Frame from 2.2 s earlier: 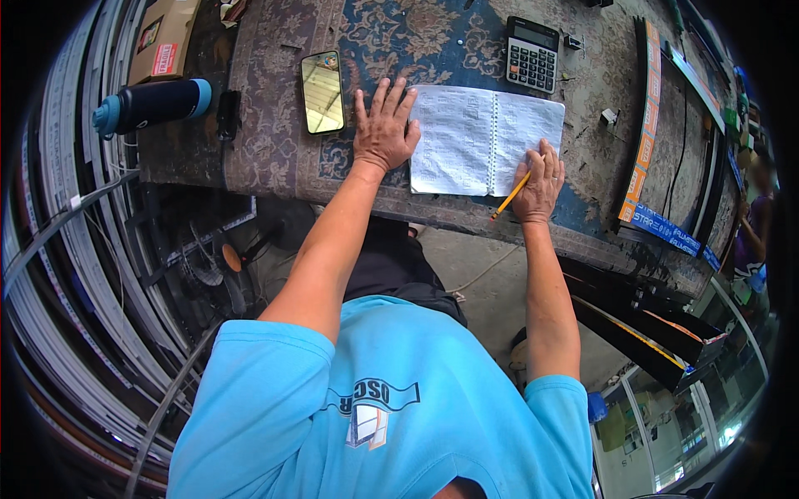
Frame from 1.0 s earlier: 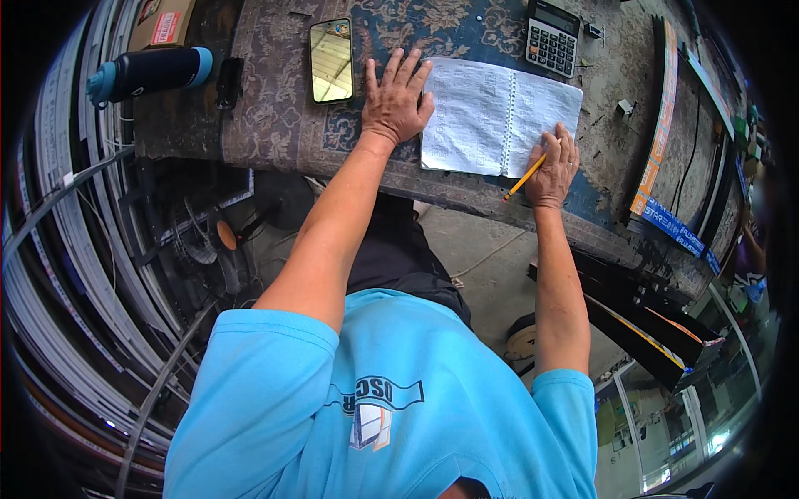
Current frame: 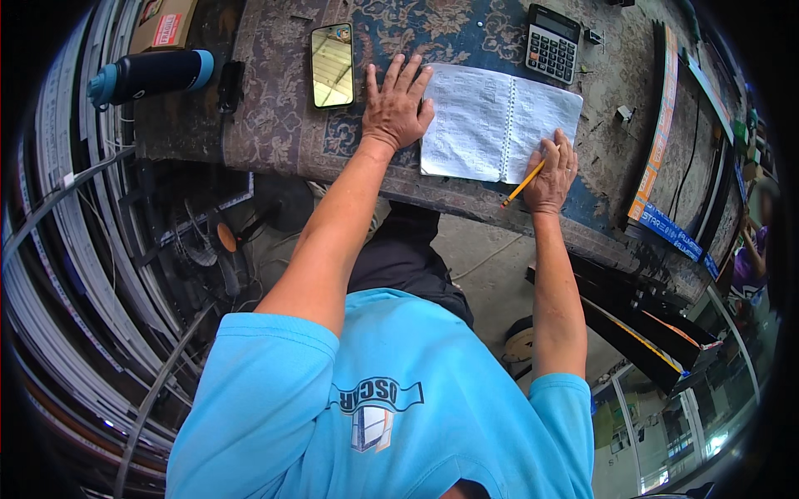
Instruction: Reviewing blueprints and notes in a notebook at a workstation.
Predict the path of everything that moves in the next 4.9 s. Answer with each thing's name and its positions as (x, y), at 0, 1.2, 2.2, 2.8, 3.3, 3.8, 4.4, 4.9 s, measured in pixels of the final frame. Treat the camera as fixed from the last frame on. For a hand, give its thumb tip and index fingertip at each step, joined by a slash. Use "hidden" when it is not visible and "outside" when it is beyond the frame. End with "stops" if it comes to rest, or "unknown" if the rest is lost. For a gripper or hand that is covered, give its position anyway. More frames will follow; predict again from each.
yellow pencil: (524, 182) (522, 200) (479, 218) (435, 189) (439, 158) (534, 147) (432, 178) (536, 195)
right hand: (535, 152)/(544, 139) (525, 175)/(551, 173) (486, 172)/(497, 162) (432, 154)/(448, 129) (460, 138)/(465, 114) (552, 144)/(569, 134) (431, 139)/(447, 122) (550, 165)/(560, 156)

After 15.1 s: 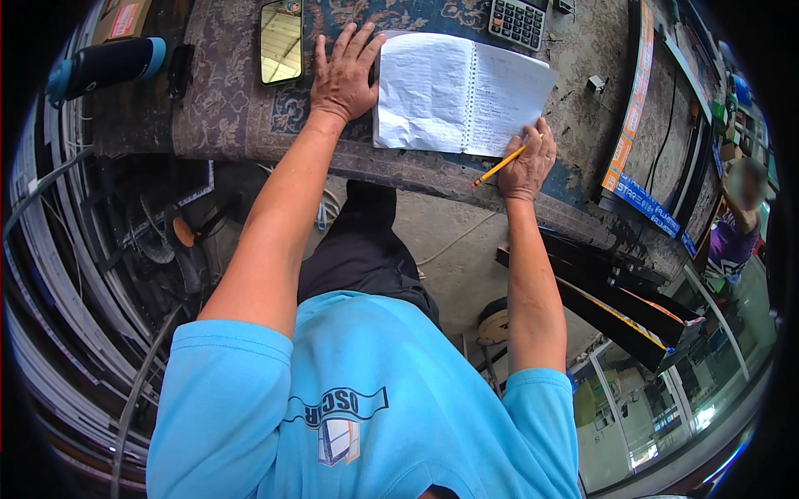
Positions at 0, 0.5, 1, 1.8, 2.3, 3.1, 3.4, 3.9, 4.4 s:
yellow pencil: (499, 165) (501, 167) (504, 168) hidden hidden hidden hidden (536, 352) (412, 171)
left hand: (377, 73)/(385, 34) (374, 77)/(382, 36) (389, 80)/(390, 38) (384, 89)/(389, 45) stops

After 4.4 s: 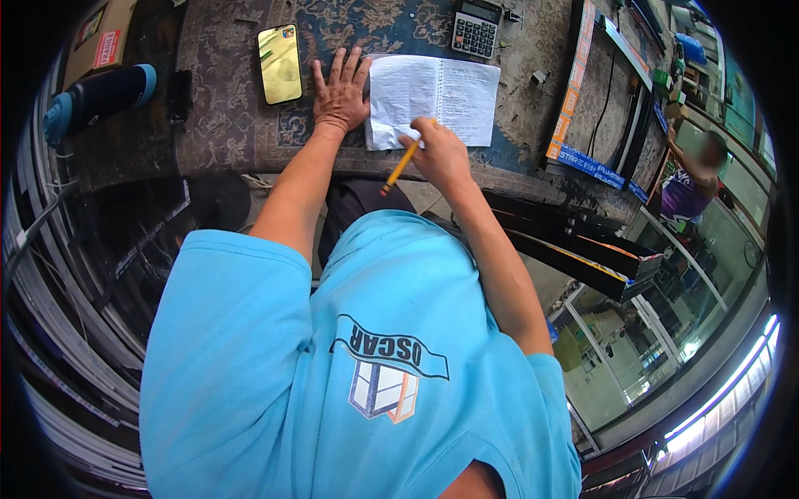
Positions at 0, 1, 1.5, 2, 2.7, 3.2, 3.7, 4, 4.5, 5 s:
yellow pencil: (399, 166) (357, 160) (362, 164) (376, 160) (512, 144) (497, 141) (470, 140) (462, 142) stops
left hand: (363, 96)/(368, 58) (363, 97)/(370, 57) (370, 98)/(370, 58) (378, 96)/(369, 57) stops
right hand: (402, 140)/(417, 131) (362, 140)/(389, 139) (384, 140)/(389, 140) (397, 139)/(405, 140) (500, 136)/(500, 138) (492, 134)/(498, 136) (470, 131)/(491, 131) (463, 132)/(486, 131) (460, 135)/(484, 133) (455, 141)/(484, 130)

